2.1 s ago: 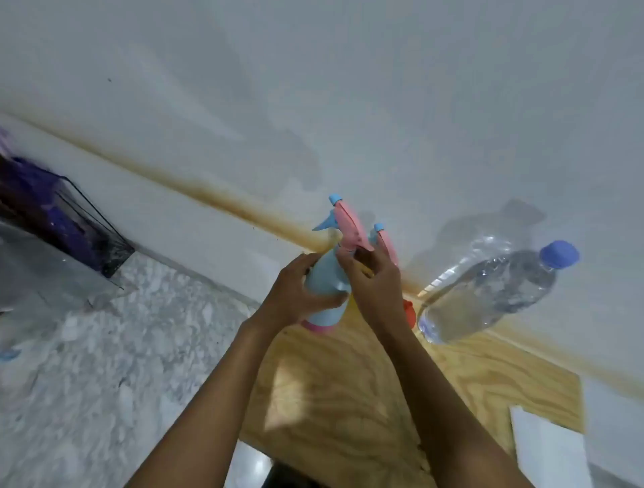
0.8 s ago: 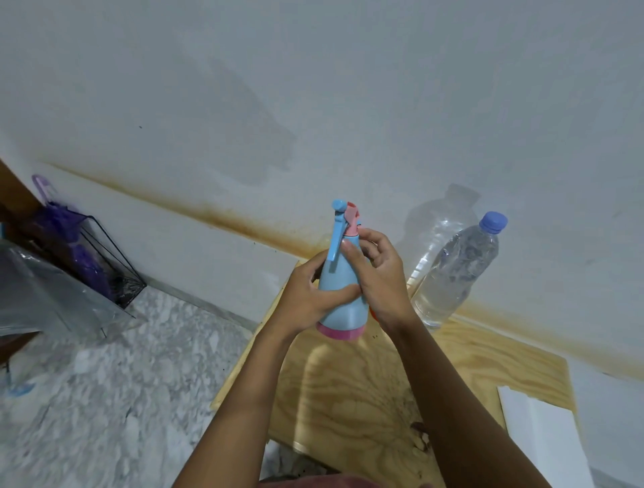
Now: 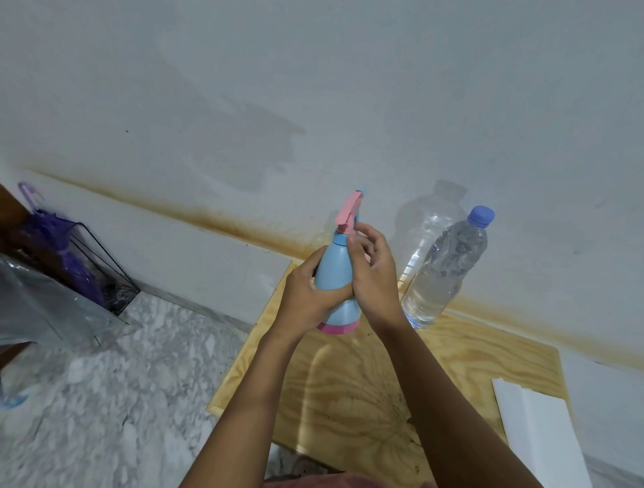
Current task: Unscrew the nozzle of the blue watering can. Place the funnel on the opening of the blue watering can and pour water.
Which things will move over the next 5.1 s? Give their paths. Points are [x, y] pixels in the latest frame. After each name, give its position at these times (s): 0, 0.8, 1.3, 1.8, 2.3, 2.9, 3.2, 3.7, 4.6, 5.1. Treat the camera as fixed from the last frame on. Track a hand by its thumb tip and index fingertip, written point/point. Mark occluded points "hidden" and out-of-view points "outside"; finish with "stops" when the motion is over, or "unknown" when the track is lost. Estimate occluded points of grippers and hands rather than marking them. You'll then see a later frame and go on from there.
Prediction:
light blue spray bottle with pink base: [337, 286] [335, 291] [334, 318] [335, 337] [335, 344] [335, 346] [337, 346] [337, 347] [338, 354] [338, 354]
pink and blue spray nozzle with tube: [349, 211] [342, 223] [420, 195] [387, 290] [374, 324] [372, 332] stops
red plastic funnel: [379, 305] [379, 305] [379, 305] [379, 305] [379, 305] [379, 305] [379, 305] [379, 302] [372, 305] [356, 313]
left hand: [363, 281]/[341, 246] [360, 293]/[337, 257] [354, 325]/[331, 295] [356, 353]/[330, 323] [348, 343]/[336, 322] [344, 346]/[336, 322] [347, 346]/[338, 322] [348, 348]/[338, 328] [353, 343]/[337, 301] [337, 294]/[342, 288]
right hand: [352, 233]/[352, 224] [340, 246]/[343, 243] [408, 218]/[398, 219] [392, 306]/[396, 301] [374, 337]/[375, 345] [375, 346]/[385, 337] [380, 350]/[381, 345] [381, 296]/[394, 289] [387, 287]/[388, 283] [374, 283]/[366, 292]

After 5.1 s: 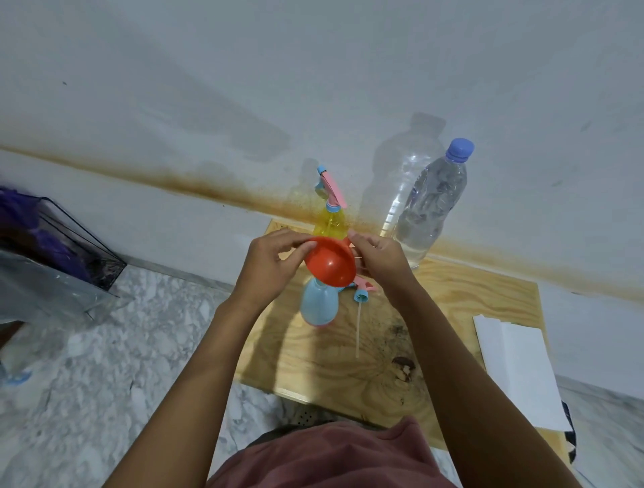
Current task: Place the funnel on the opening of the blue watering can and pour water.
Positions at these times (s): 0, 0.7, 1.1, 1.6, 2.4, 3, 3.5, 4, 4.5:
red plastic funnel: [331, 262] [321, 276] [322, 274] [332, 272] stops
large clear plastic water bottle: [429, 208] [429, 208] [429, 208] [429, 208] [430, 206] [446, 219] [454, 277] [461, 283] [463, 287]
blue bottle cap: [460, 150] [460, 150] [460, 150] [460, 150] [458, 151] [482, 162] [496, 224] [511, 227] [530, 224]
left hand: [311, 245]/[316, 238] [304, 259]/[303, 271] [307, 255]/[306, 254] [329, 226]/[318, 219] [450, 191]/[440, 163] [468, 204]/[461, 172] [477, 266]/[471, 229] [491, 266]/[475, 223] [496, 262]/[481, 235]
right hand: [350, 231]/[343, 240] [344, 270]/[340, 269] [344, 267]/[344, 264] [416, 249]/[417, 241] [426, 210]/[446, 194] [442, 223]/[470, 198] [448, 280]/[474, 252] [514, 256]/[515, 229] [482, 224]/[483, 215]

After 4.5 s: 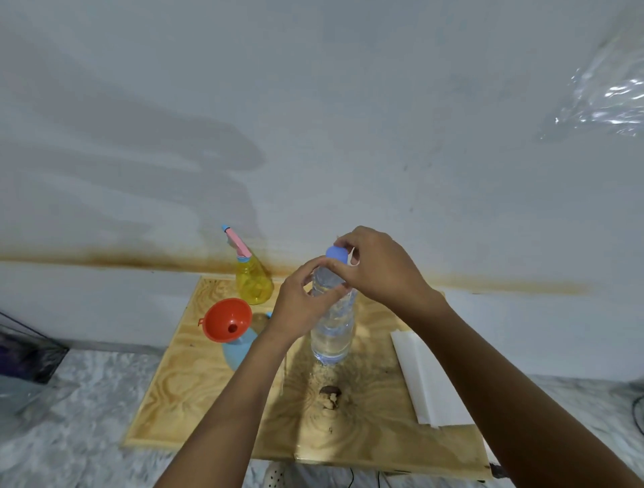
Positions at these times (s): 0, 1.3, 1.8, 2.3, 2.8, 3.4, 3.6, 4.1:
blue bottle cap: [337, 255] [335, 254] [368, 250] [373, 358] [369, 365] stops
left hand: [349, 285]/[339, 264] [350, 285]/[332, 256] [348, 287]/[339, 259] [346, 288]/[339, 262] [345, 288]/[337, 264] [342, 285]/[335, 258] [341, 284]/[333, 259] [332, 282]/[326, 256]
right hand: [326, 257]/[333, 249] [331, 263]/[320, 237] [362, 260]/[360, 237] [366, 365]/[370, 350] [361, 331]/[369, 313] [321, 302]/[342, 261] [316, 307]/[339, 261] [313, 298]/[334, 258]

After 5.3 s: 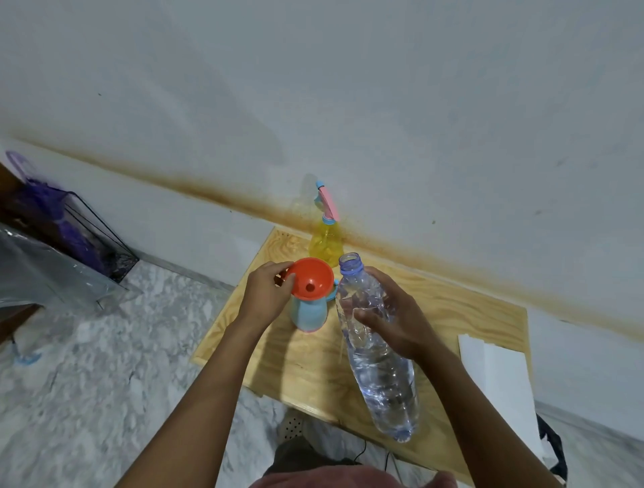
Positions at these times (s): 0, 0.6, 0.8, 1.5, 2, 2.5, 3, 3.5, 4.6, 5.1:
large clear plastic water bottle: [376, 349] [371, 354] [372, 355] [375, 357] [378, 359] [379, 361] [380, 361] [381, 361] [387, 315] [408, 269]
right hand: [351, 310]/[359, 264] [340, 307]/[346, 268] [340, 308]/[344, 269] [340, 311]/[341, 274] [340, 308]/[339, 274] [340, 306]/[338, 275] [337, 305]/[336, 278] [338, 304]/[333, 278] [385, 275]/[398, 244] [407, 242]/[443, 216]

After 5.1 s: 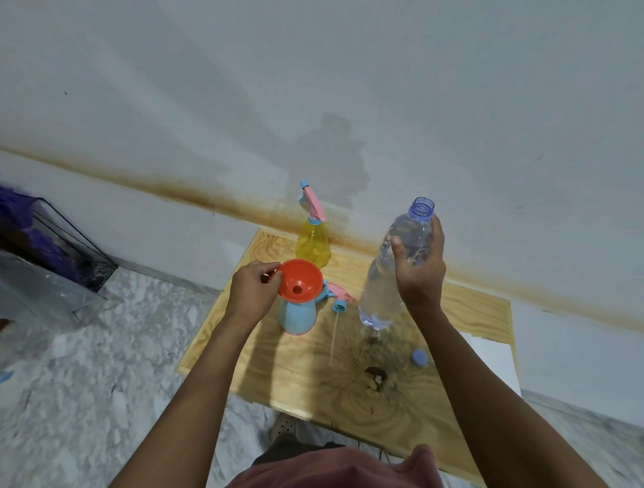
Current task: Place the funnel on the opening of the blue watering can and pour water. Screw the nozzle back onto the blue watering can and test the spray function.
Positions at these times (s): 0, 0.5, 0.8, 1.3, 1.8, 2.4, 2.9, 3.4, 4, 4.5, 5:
light blue spray bottle with pink base: [298, 314] [298, 314] [298, 314] [298, 314] [298, 314] [298, 308] [300, 309] [299, 309] [297, 308] [294, 304] [286, 298]
pink and blue spray nozzle with tube: [338, 294] [338, 294] [338, 294] [338, 294] [338, 294] [338, 294] [338, 294] [338, 294] [336, 290] [332, 284] [330, 224]
red plastic funnel: [299, 281] [299, 282] [299, 282] [297, 282] [301, 278] [351, 337] [363, 343] [361, 337] stops
left hand: [277, 271]/[278, 262] [277, 271]/[279, 262] [278, 272]/[279, 263] [277, 273]/[277, 263] [269, 261]/[273, 256] [304, 306]/[298, 283] [305, 306]/[299, 284] [304, 306]/[299, 284] [305, 323]/[298, 290] [306, 320]/[297, 289] [299, 311]/[288, 278]
right hand: [394, 241]/[428, 213] [393, 250]/[433, 229] [332, 282]/[344, 264] [320, 282]/[317, 285] [326, 275]/[323, 277] [369, 354]/[369, 346] [379, 366]/[382, 357] [360, 334]/[376, 329] [332, 311]/[346, 303] [327, 294]/[331, 300] [329, 249]/[330, 236]

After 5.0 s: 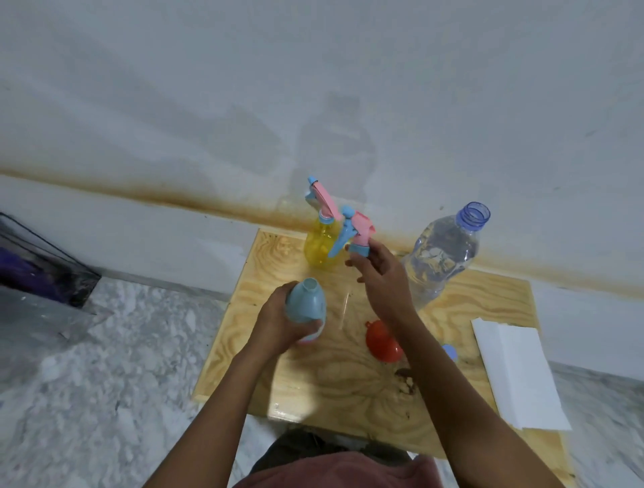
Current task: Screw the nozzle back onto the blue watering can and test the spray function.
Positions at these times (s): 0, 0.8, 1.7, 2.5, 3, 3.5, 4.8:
light blue spray bottle with pink base: [306, 309] [302, 309] [316, 300] [318, 291] [319, 289] [322, 296] [325, 306]
pink and blue spray nozzle with tube: [358, 228] [337, 211] [327, 227] [328, 209] [332, 210] [324, 217] [319, 233]
left hand: [323, 323]/[304, 286] [323, 317]/[300, 271] [339, 302]/[315, 259] [339, 291]/[317, 244] [341, 287]/[322, 240] [342, 292]/[328, 247] [340, 306]/[335, 267]
right hand: [354, 254]/[354, 240] [326, 238]/[329, 221] [331, 246]/[318, 240] [320, 242]/[314, 229] [310, 239]/[318, 221] [311, 243]/[319, 233] [310, 259]/[309, 254]

